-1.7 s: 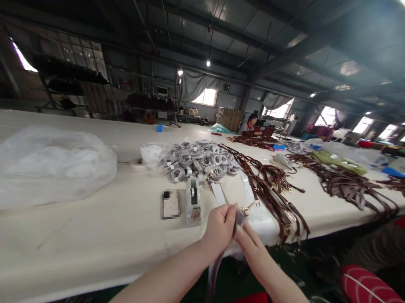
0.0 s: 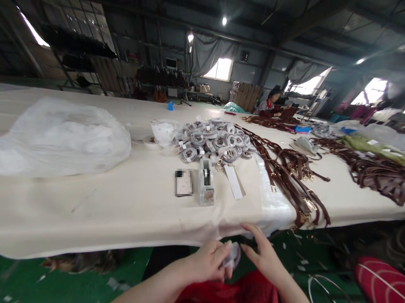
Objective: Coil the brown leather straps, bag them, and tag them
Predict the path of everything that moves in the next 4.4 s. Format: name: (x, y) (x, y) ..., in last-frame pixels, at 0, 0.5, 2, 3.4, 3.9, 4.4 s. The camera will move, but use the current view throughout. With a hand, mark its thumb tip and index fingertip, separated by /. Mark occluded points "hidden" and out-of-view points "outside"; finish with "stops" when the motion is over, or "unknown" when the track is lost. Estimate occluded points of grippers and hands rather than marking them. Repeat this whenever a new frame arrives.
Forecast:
brown leather strap with gold clasps: (232, 255) (216, 239) (223, 246) (225, 241) (213, 259) (218, 268)
clear plastic sleeve: (232, 255) (221, 249) (223, 244) (234, 248) (213, 259) (218, 268)
left hand: (232, 241)/(230, 278) (218, 234)/(221, 222) (216, 221)/(224, 269) (235, 256)/(224, 245) (211, 229)/(218, 265) (211, 233)/(224, 263)

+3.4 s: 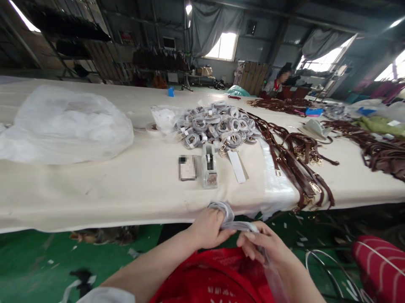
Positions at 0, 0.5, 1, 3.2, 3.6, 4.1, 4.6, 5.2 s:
brown leather strap with gold clasps: (227, 219) (215, 234) (220, 241) (207, 245) (220, 254) (216, 259) (219, 254) (217, 255)
clear plastic sleeve: (235, 225) (215, 234) (220, 241) hidden (225, 254) (224, 256) (225, 252) (223, 252)
white paper strip: hidden hidden hidden (234, 162) (228, 175) (227, 177) (226, 176) (230, 175)
left hand: (236, 231)/(226, 223) (214, 209)/(220, 239) (214, 212)/(226, 237) (217, 245)/(219, 254) (219, 245)/(219, 252) (223, 241)/(222, 251) stops
right hand: (245, 231)/(237, 244) (222, 240)/(215, 232) (227, 238)/(223, 246) (236, 172)/(238, 174) (240, 185)/(240, 185) (236, 188)/(236, 188) stops

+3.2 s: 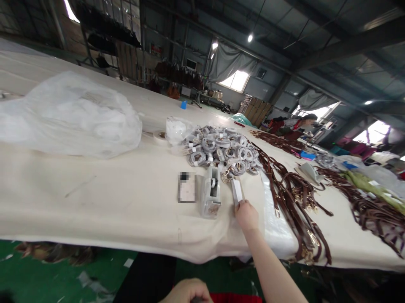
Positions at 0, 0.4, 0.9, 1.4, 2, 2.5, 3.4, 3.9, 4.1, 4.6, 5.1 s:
brown leather strap with gold clasps: (199, 300) outside outside outside outside outside outside outside outside outside outside
white paper strip: (238, 192) (230, 206) (228, 208) (228, 207) (232, 206) (235, 231) outside outside outside outside outside
white paper strip: hidden hidden hidden hidden (227, 206) (234, 215) stops
left hand: outside outside (221, 300)/outside (222, 296)/outside (220, 298)/outside (217, 301)/outside outside outside outside outside outside
right hand: (238, 204)/(240, 207) (242, 222)/(241, 220) (237, 224)/(236, 223) (236, 223)/(235, 225) (239, 222)/(237, 225) (271, 245)/(263, 237) outside outside outside (228, 300)/outside (235, 287)/(235, 302)

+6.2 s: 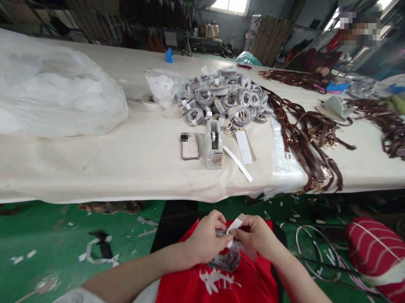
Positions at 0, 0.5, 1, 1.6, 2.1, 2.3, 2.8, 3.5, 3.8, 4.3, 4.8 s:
brown leather strap with gold clasps: (224, 255) (225, 253) (208, 250) (203, 249) (211, 250) (212, 251) (225, 260) (222, 247) (222, 247) (227, 246) (220, 242)
clear plastic sleeve: (227, 256) (226, 254) (208, 250) (203, 249) (211, 250) (212, 251) (225, 260) (222, 247) (222, 247) (227, 246) (220, 242)
white paper strip: (234, 229) (230, 231) (217, 238) (211, 240) (212, 245) (212, 245) (215, 242) (220, 239) (221, 241) (224, 242) (225, 243)
left hand: (232, 236)/(226, 226) (225, 241)/(230, 229) (208, 237)/(215, 230) (213, 226)/(219, 227) (210, 239)/(217, 233) (210, 241)/(218, 235) (217, 258)/(222, 258) (219, 249)/(224, 243) (221, 254)/(226, 246) (225, 255)/(224, 239) (225, 253)/(221, 234)
right hand: (230, 232)/(228, 235) (230, 232)/(230, 238) (226, 239)/(207, 230) (222, 245)/(206, 231) (221, 238)/(218, 234) (224, 240)/(220, 236) (227, 248)/(232, 258) (222, 231)/(222, 241) (222, 231)/(223, 241) (224, 228)/(225, 236) (223, 232)/(223, 239)

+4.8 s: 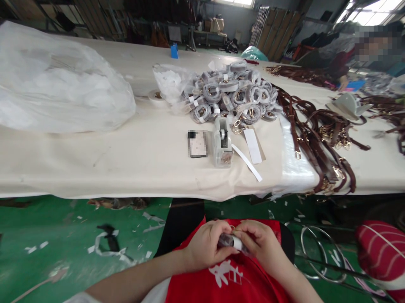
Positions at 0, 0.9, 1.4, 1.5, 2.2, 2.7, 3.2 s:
brown leather strap with gold clasps: (232, 242) (216, 212) (216, 213) (216, 213) (215, 214) (216, 216) (217, 218)
clear plastic sleeve: (232, 242) (220, 212) (220, 212) (219, 212) (218, 212) (219, 215) (220, 216)
white paper strip: (237, 243) hidden hidden hidden (229, 219) (227, 226) (226, 228)
piece of clear tape: hidden hidden (225, 148) (226, 152) (229, 216) (229, 227) (226, 228)
left hand: (238, 253)/(232, 234) (220, 226)/(223, 227) unknown
right hand: (235, 232)/(235, 239) (244, 164)/(240, 164) (225, 148)/(228, 154) (227, 151)/(229, 160) (232, 216)/(239, 232) (229, 226)/(236, 241) (226, 225)/(230, 244)

